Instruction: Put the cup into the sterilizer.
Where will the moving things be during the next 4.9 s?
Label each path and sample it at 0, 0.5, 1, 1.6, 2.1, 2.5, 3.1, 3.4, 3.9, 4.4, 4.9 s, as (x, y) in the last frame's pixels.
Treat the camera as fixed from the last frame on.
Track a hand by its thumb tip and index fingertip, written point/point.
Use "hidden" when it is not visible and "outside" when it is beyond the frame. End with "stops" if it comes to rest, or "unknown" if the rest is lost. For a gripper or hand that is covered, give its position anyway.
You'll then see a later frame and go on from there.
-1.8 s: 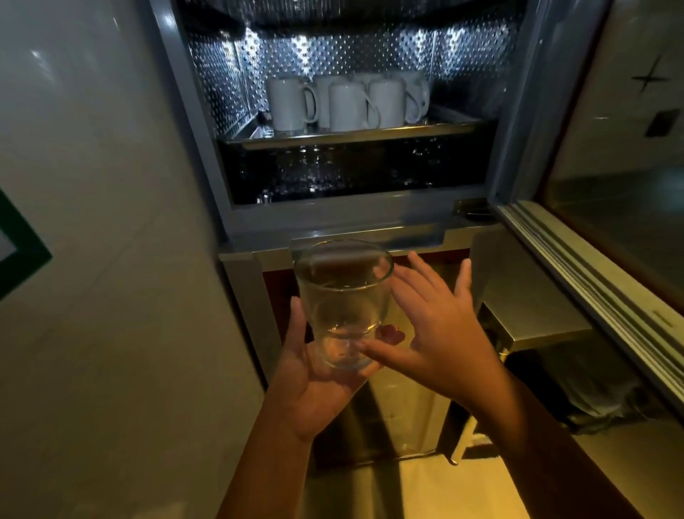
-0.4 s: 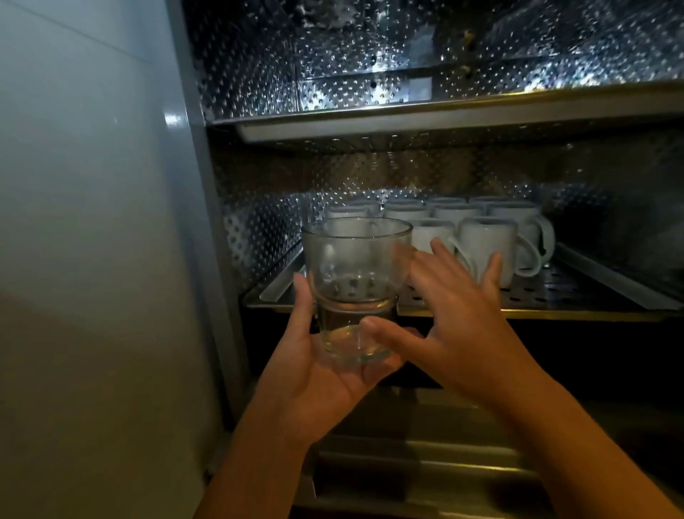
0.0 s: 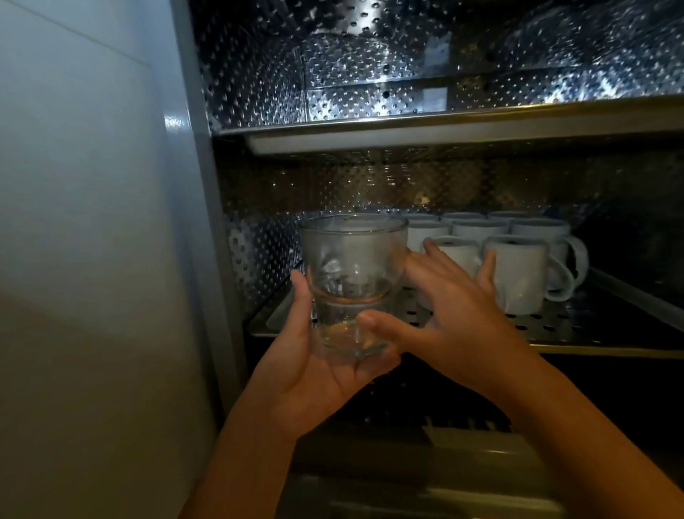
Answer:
clear tapered glass cup: (354, 284) (342, 286) (347, 290) (337, 269) (311, 271) stops
left hand: (303, 274)/(382, 282) (296, 273)/(394, 309) (299, 274)/(402, 330) (258, 286)/(326, 332) (244, 288)/(309, 312) (268, 306)/(326, 326) (376, 353)/(415, 360) (462, 442)/(440, 382) outside/(493, 499) unknown
right hand: (364, 325)/(371, 237) (335, 316)/(350, 235) (324, 306)/(353, 244) (308, 284)/(343, 228) (281, 285)/(322, 239) (293, 282)/(334, 236) (416, 360)/(419, 289) (463, 419)/(465, 335) outside/(553, 505) unknown

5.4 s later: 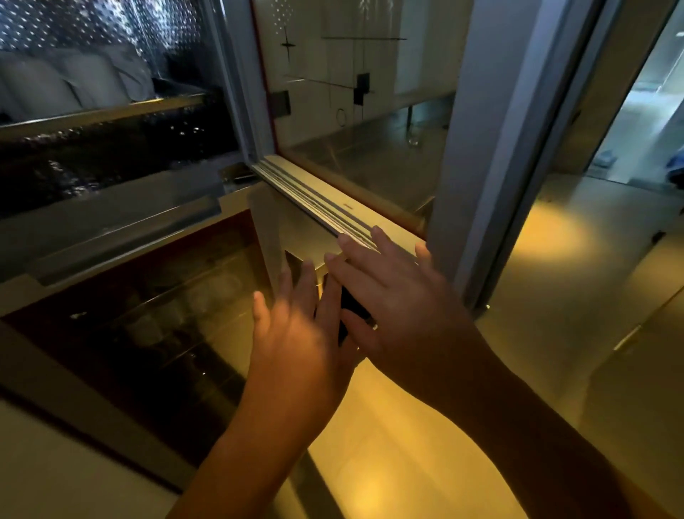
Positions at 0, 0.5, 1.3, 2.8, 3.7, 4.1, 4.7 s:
red-framed glass sterilizer door: (390, 118) (383, 102) (359, 99) (129, 128) (88, 125) (67, 108) (72, 97)
left hand: (363, 331)/(334, 275) (392, 326)/(370, 267) (360, 309)/(315, 259) (30, 489)/outside outside outside (8, 263)/outside
right hand: (339, 299)/(330, 256) (422, 300)/(405, 234) (349, 337)/(319, 276) outside (33, 349)/outside (30, 290)/outside (29, 265)/outside

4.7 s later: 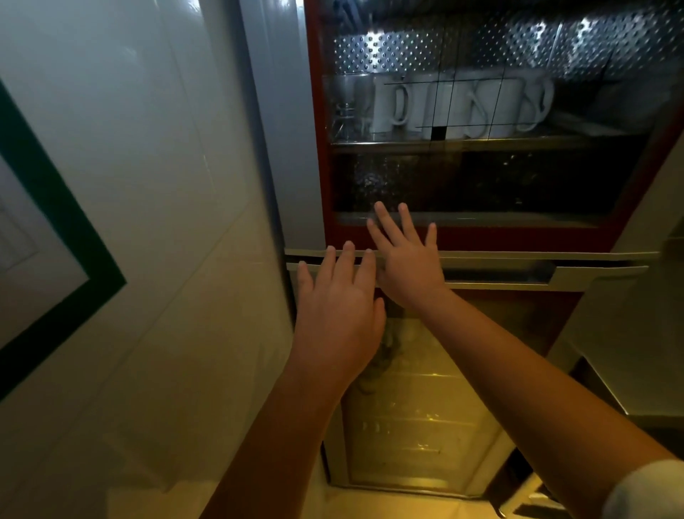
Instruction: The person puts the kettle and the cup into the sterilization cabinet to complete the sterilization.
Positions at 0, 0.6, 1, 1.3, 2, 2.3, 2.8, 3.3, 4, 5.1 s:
red-framed glass sterilizer door: (481, 123) (453, 132) stops
left hand: (383, 281)/(370, 228) (467, 306)/(453, 259) (632, 364)/(622, 309) outside outside outside outside outside outside outside
right hand: (371, 263)/(368, 215) (463, 308)/(463, 267) (626, 376)/(635, 326) outside outside outside outside outside outside outside

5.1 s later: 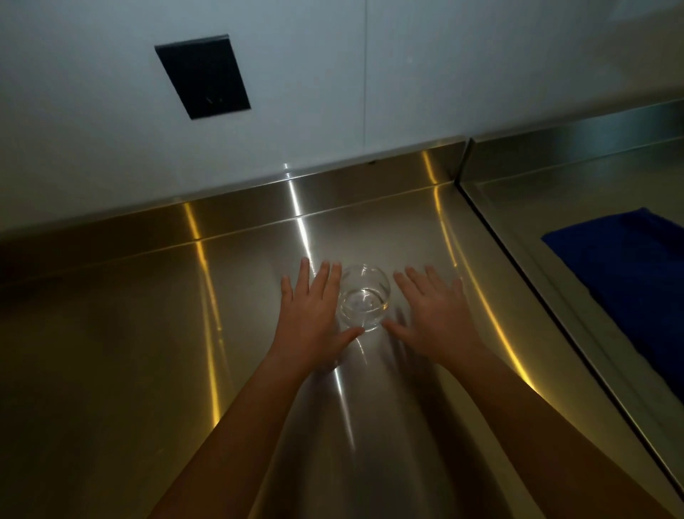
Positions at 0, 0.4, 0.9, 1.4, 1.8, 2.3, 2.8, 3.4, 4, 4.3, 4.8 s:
clear rounded glass tumbler with sticker: (363, 295) (363, 295) (362, 295) (360, 292) (353, 305) (347, 342) (240, 430) hidden hidden hidden hidden
left hand: (367, 319)/(337, 253) (386, 316)/(341, 256) (388, 324)/(354, 269) (389, 324)/(352, 263) (388, 352)/(341, 265) (387, 409)/(307, 298) (120, 516)/(248, 423) unknown
right hand: (381, 325)/(400, 280) (369, 316)/(383, 261) (368, 320)/(380, 262) (372, 325)/(379, 255) (379, 349)/(359, 270) (364, 431)/(336, 309) outside/(200, 396) unknown

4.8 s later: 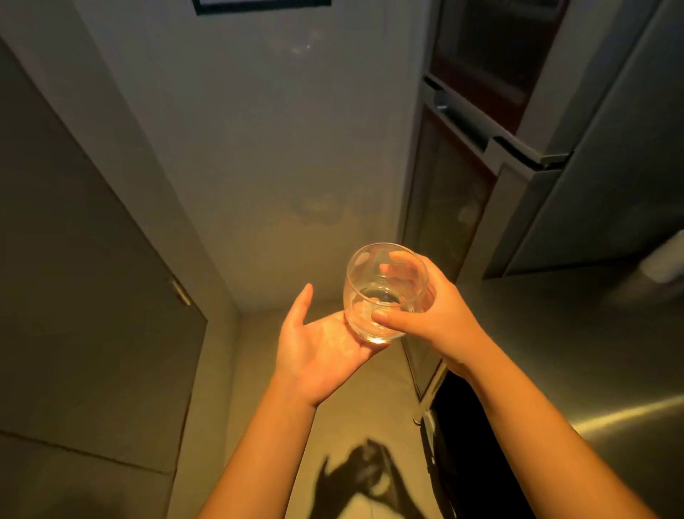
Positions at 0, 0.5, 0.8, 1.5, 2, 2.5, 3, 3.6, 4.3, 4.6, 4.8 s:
clear rounded glass tumbler with sticker: (385, 292) (281, 182) (263, 157) (303, 99) (340, 92) (357, 87) (363, 83) (382, 86) (373, 75) stops
left hand: (322, 280)/(390, 302) (253, 181)/(297, 201) (242, 154)/(282, 178) unknown
right hand: (369, 316)/(384, 255) (264, 192)/(287, 162) (249, 164)/(269, 140) (291, 105)/(310, 83) (323, 90)/(350, 72) (334, 76)/(370, 68) (341, 70)/(380, 68) (409, 65)/(415, 73) (445, 86)/(443, 90) (448, 87)/(456, 98) (447, 83)/(455, 99)

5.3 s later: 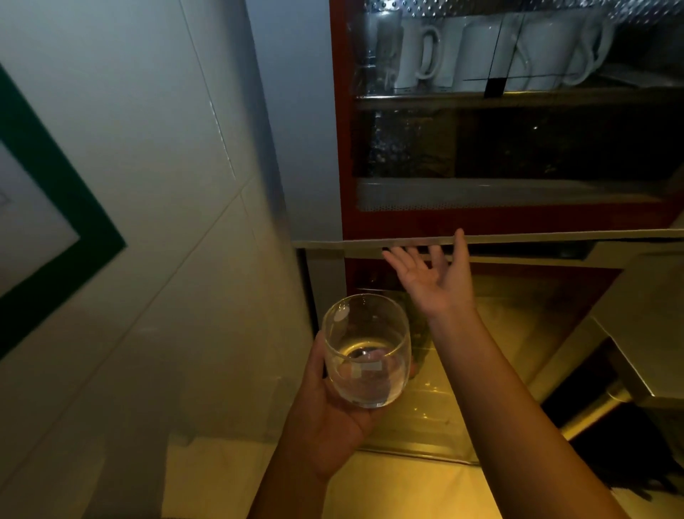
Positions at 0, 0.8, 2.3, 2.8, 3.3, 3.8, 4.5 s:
clear rounded glass tumbler with sticker: (367, 350) outside outside outside outside outside (542, 350)
red-framed glass sterilizer door: (502, 116) (636, 281) hidden hidden hidden hidden hidden
left hand: (345, 346)/(397, 342) outside/(457, 511) outside unknown
right hand: (448, 229)/(425, 241) (515, 350)/(450, 337) outside/(522, 500) unknown

